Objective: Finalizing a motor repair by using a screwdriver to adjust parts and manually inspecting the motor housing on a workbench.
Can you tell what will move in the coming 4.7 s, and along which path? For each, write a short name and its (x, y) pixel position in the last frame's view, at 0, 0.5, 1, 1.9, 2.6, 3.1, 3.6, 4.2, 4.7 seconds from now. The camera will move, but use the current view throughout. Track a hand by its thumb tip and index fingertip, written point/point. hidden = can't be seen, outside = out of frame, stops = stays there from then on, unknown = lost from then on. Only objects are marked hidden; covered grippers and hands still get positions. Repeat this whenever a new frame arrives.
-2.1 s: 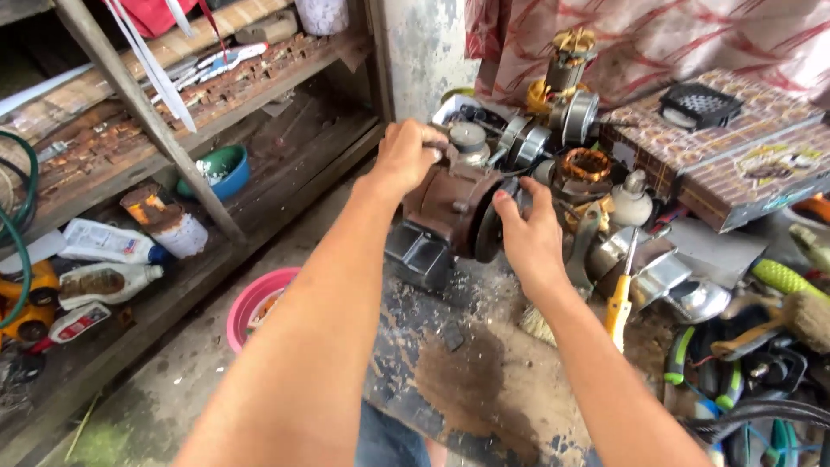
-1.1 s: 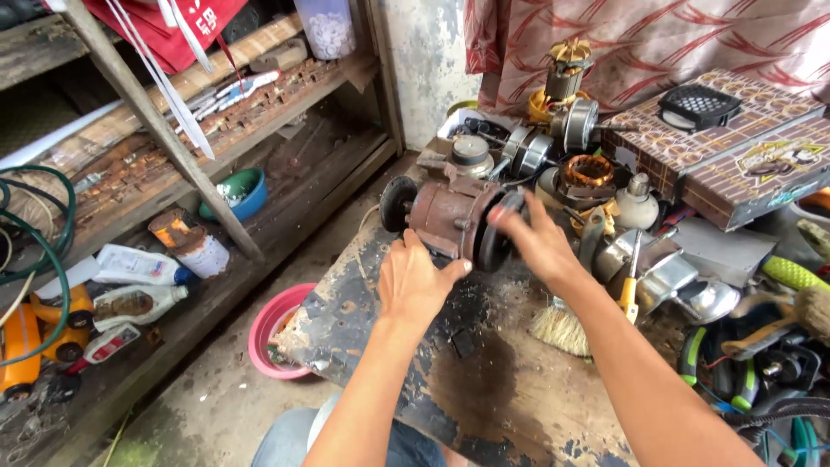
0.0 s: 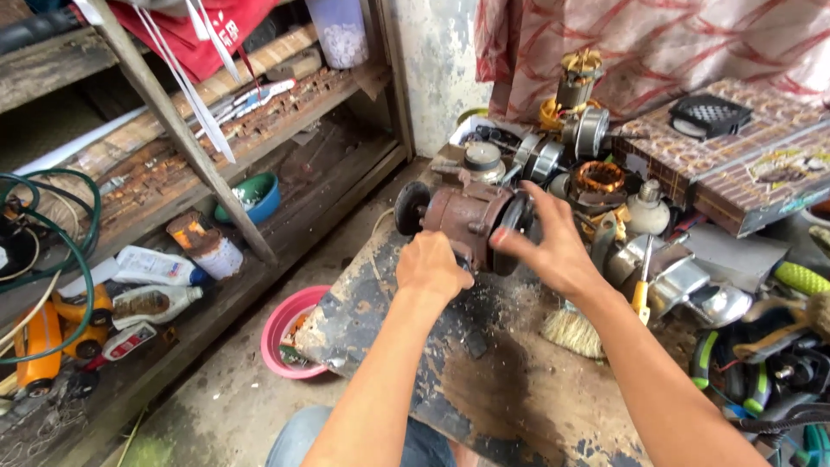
right hand: (485, 236)/(526, 184) (481, 246)/(518, 180) (485, 246)/(528, 189) (490, 218)/(539, 183) (485, 228)/(531, 193) (498, 210)/(533, 206) (495, 209)/(532, 207) (485, 227)/(532, 182) (483, 234)/(530, 185)

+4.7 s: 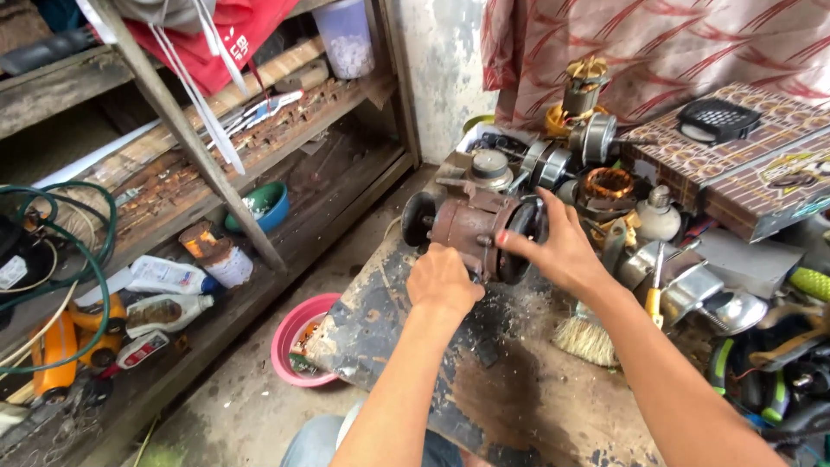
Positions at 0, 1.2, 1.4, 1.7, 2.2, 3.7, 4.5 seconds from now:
right hand: (493, 240)/(539, 190) (502, 234)/(534, 200) (515, 203)/(535, 222) (497, 228)/(532, 198) (508, 224)/(539, 207) (488, 223)/(529, 216) (493, 256)/(529, 196)

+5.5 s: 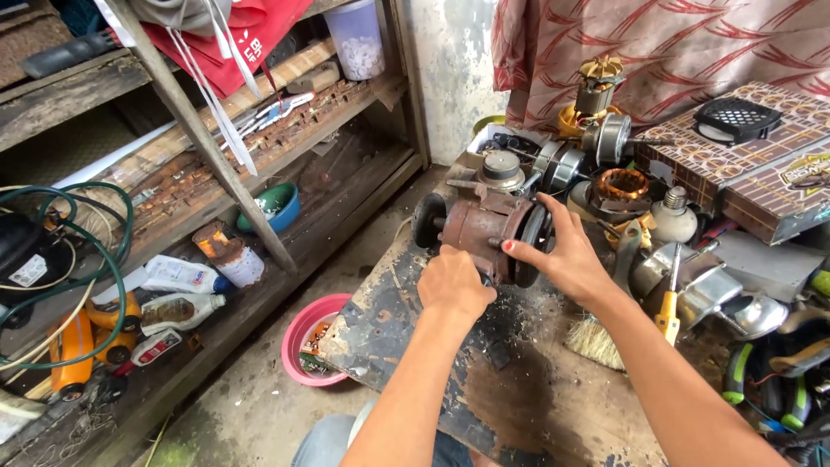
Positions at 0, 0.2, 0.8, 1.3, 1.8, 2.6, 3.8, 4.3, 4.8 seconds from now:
right hand: (498, 246)/(538, 195) (528, 209)/(555, 220) (534, 207)/(555, 228) (523, 213)/(551, 225) (526, 213)/(558, 218) (513, 249)/(549, 199) (511, 280)/(535, 200) (528, 204)/(544, 232) (513, 239)/(550, 209)

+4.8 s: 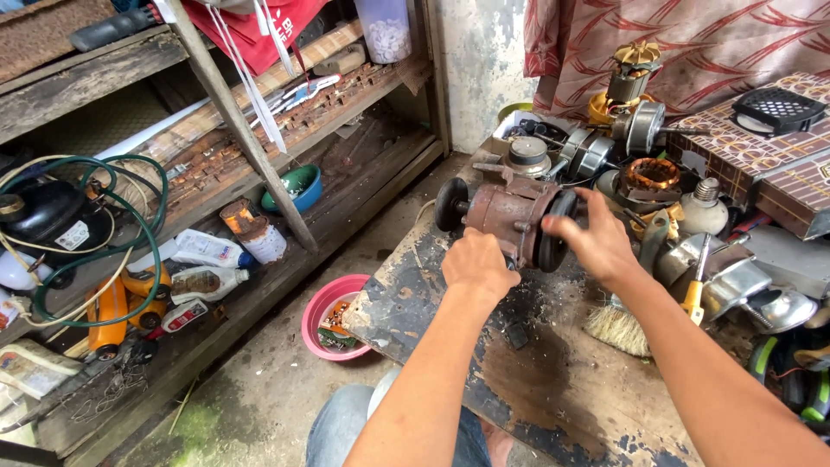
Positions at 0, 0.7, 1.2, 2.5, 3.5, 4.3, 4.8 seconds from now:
right hand: (537, 221)/(575, 195) (532, 257)/(565, 190) (533, 251)/(570, 184) (530, 258)/(567, 187) (530, 247)/(571, 188) (532, 241)/(573, 188) (537, 222)/(578, 194)

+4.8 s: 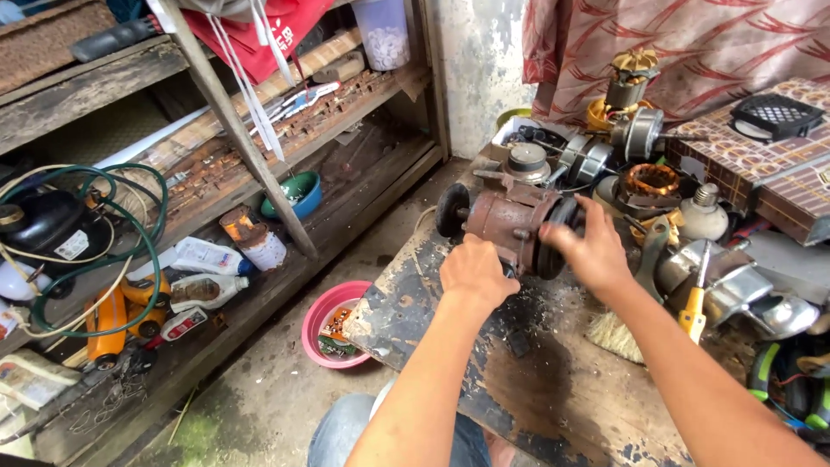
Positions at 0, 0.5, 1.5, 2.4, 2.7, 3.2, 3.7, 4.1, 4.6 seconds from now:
right hand: (536, 229)/(576, 200) (546, 211)/(575, 210) (531, 245)/(573, 198) (543, 214)/(576, 207) (529, 253)/(571, 195) (538, 232)/(569, 189) (561, 184)/(571, 222) (538, 217)/(563, 189) (539, 227)/(564, 189)

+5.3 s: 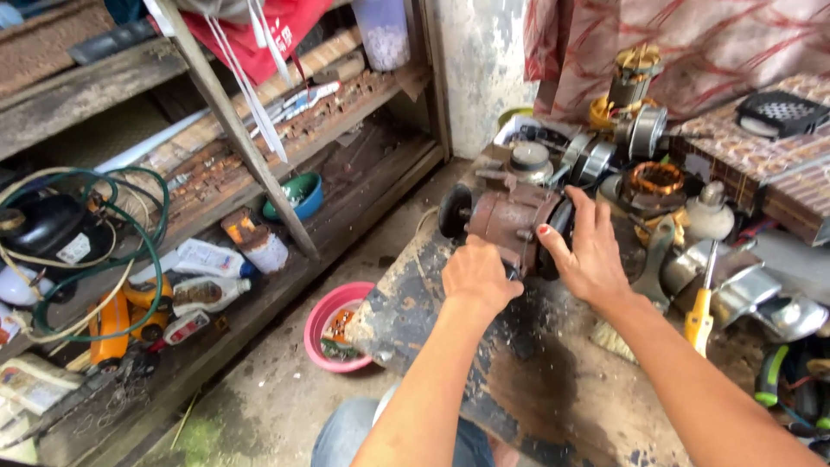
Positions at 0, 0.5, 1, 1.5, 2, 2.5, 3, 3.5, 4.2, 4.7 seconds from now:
right hand: (538, 225)/(567, 189) (540, 227)/(571, 191) (560, 192)/(581, 220) (560, 193)/(581, 222) (552, 204)/(578, 204) (543, 223)/(572, 191) (567, 203)/(581, 211) (561, 200)/(578, 218) (530, 260)/(571, 197) (538, 247)/(576, 199)

